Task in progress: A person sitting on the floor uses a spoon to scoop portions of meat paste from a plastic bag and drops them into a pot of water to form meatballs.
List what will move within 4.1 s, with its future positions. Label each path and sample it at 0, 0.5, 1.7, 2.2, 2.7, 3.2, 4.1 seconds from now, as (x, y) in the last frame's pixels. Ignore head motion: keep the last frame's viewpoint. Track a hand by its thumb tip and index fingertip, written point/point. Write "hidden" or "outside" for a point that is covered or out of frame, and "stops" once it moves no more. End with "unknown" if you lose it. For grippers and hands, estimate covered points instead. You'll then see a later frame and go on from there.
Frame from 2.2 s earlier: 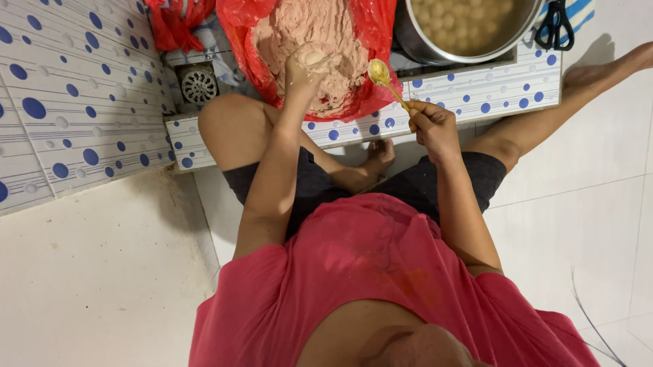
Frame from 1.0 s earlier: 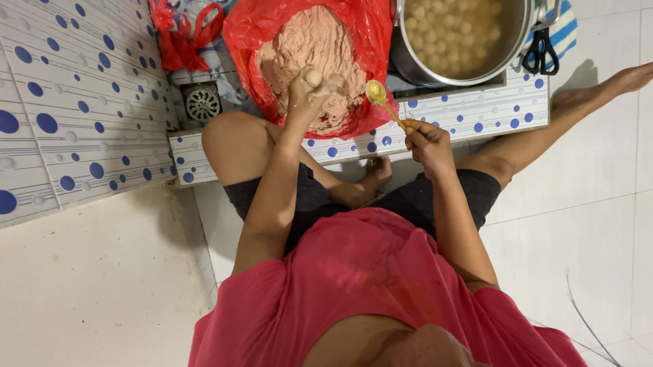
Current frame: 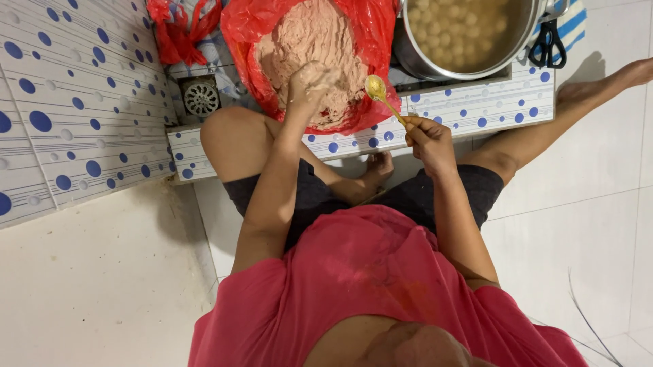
gold spoon: (390, 106) (387, 103) (337, 88) (370, 94) (470, 51) (473, 53) (372, 95)
pale pink meatball: (316, 74) (311, 75) (316, 78) (352, 74) (463, 33) hidden hidden
left hand: (333, 72)/(330, 76) (332, 85)/(322, 74) (331, 94)/(318, 78) (321, 87)/(326, 89) (316, 91)/(313, 92) (318, 91)/(311, 90) (326, 85)/(321, 73)
right hand: (409, 124)/(401, 120) (407, 123)/(400, 118) (362, 113)/(354, 99) (389, 114)/(383, 110) (474, 68)/(469, 60) (481, 71)/(477, 57) (388, 113)/(382, 109)

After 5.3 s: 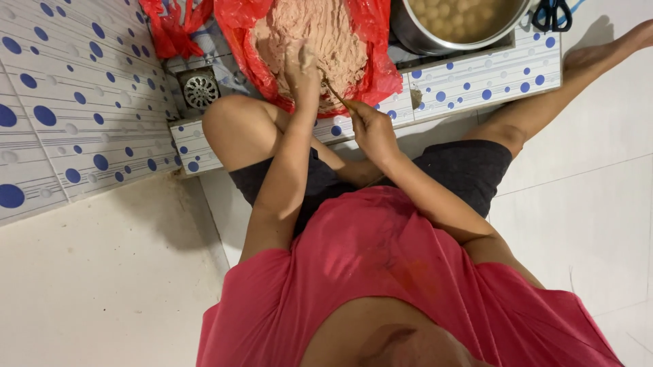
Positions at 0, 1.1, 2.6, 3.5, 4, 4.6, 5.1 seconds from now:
gold spoon: (335, 94) (337, 83) (380, 76) stops
left hand: (308, 54)/(309, 42) (308, 58)/(308, 62) (332, 72)/(327, 54) (337, 60)/(333, 55) (332, 63)/(328, 57) (336, 71)/(331, 56) (319, 44)/(331, 61)
right hand: (352, 112)/(346, 100) (373, 108)/(352, 88) (398, 97)/(391, 90) stops

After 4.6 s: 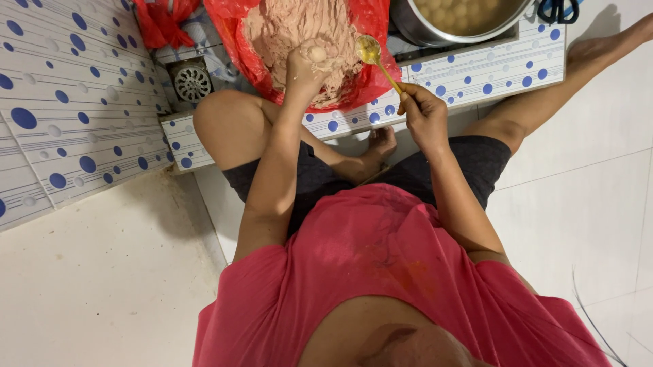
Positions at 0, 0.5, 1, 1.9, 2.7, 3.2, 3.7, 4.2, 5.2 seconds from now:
gold spoon: (384, 69) (384, 68) (383, 68) (360, 62) (353, 84) (483, 37) (474, 35) (456, 27) (347, 81)
pale pink meatball: (317, 54) (317, 51) (316, 53) (325, 62) (333, 67) (477, 10) (467, 6) hidden hidden
left hand: (336, 63)/(331, 48) (319, 35)/(331, 53) (331, 66)/(327, 48) (345, 74)/(338, 61) (331, 75)/(330, 68) (322, 67)/(323, 68) (318, 69)/(315, 74) (315, 67)/(318, 67) (310, 49)/(315, 47)
right hand: (403, 93)/(396, 84) (404, 92)/(397, 84) (403, 93)/(396, 84) (384, 92)/(374, 75) (375, 101)/(367, 99) (486, 59)/(482, 45) (482, 52)/(477, 40) (471, 41)/(463, 34) (361, 101)/(355, 90)

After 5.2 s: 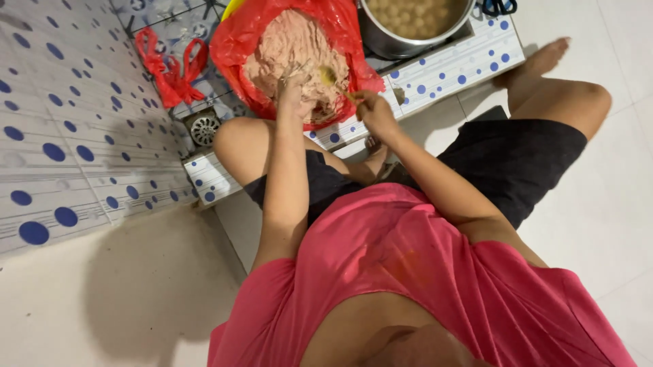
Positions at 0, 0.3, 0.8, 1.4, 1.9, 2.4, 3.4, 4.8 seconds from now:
gold spoon: (342, 91) (340, 102) (325, 103) (334, 91) (364, 27) outside outside outside
left hand: (305, 73)/(309, 72) (305, 78)/(309, 67) (298, 79)/(288, 75) (301, 71)/(312, 82) (255, 73)/(261, 72) (243, 68)/(246, 54) (257, 94)/(249, 65) (290, 46)/(283, 43)
right hand: (357, 105)/(350, 97) (354, 114)/(345, 109) (348, 123)/(336, 107) (360, 96)/(346, 91) outside outside outside outside

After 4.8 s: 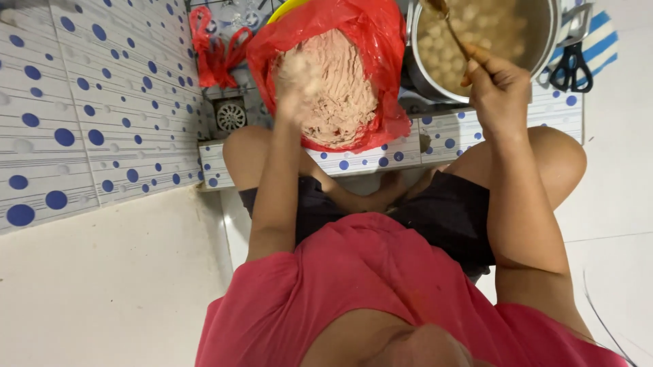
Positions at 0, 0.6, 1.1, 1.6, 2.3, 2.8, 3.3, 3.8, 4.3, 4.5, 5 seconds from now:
gold spoon: (453, 36) (408, 46) (408, 48) (404, 46) (384, 55) (374, 64) (378, 72) (441, 102) (404, 90) (402, 84) (403, 71)
pale pink meatball: hidden hidden hidden (315, 71) (321, 84) (330, 85) (320, 80) (320, 84) (316, 87) (322, 86) (332, 72)
left hand: (313, 70)/(307, 65) (339, 81)/(335, 89) (324, 69)/(301, 71) (335, 70)/(325, 84) (344, 85)/(324, 71) (322, 72)/(332, 65) (348, 84)/(333, 79) (349, 94)/(339, 79) (339, 81)/(333, 88) (355, 92)/(347, 81) (360, 78)/(346, 75)
right hand: (470, 62)/(464, 48) (427, 70)/(419, 56) (425, 69)/(420, 54) (421, 69)/(416, 54) (404, 80)/(398, 67) (392, 87)/(382, 77) (395, 95)/(386, 83) (449, 141)/(445, 117) (425, 129)/(420, 110) (424, 117)/(417, 99) (422, 100)/(415, 84)

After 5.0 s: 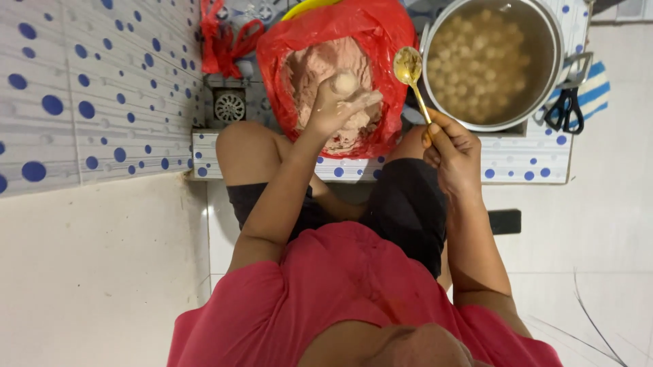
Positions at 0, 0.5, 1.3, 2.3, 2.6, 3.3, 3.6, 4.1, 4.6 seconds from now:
gold spoon: (417, 95) (409, 89) (402, 88) (378, 107) (414, 99) (504, 63) (465, 78) (497, 78) (470, 87)
pale pink meatball: (345, 84) (347, 83) (348, 86) (359, 93) (399, 77) (426, 69) (436, 66) (450, 62) (450, 62)
left hand: (372, 94)/(359, 88) (375, 94)/(365, 76) (371, 94)/(368, 77) (360, 102)/(363, 90) (355, 91)/(359, 86) (338, 109)/(336, 83) (345, 102)/(335, 108) (338, 106)/(323, 90) (343, 88)/(333, 97)
right hand: (432, 126)/(427, 109) (426, 121)/(419, 103) (422, 119)/(415, 101) (396, 122)/(386, 115) (429, 119)/(421, 121) (505, 70)/(492, 68) (481, 99)/(471, 81) (500, 97)/(502, 81) (476, 110)/(475, 91)

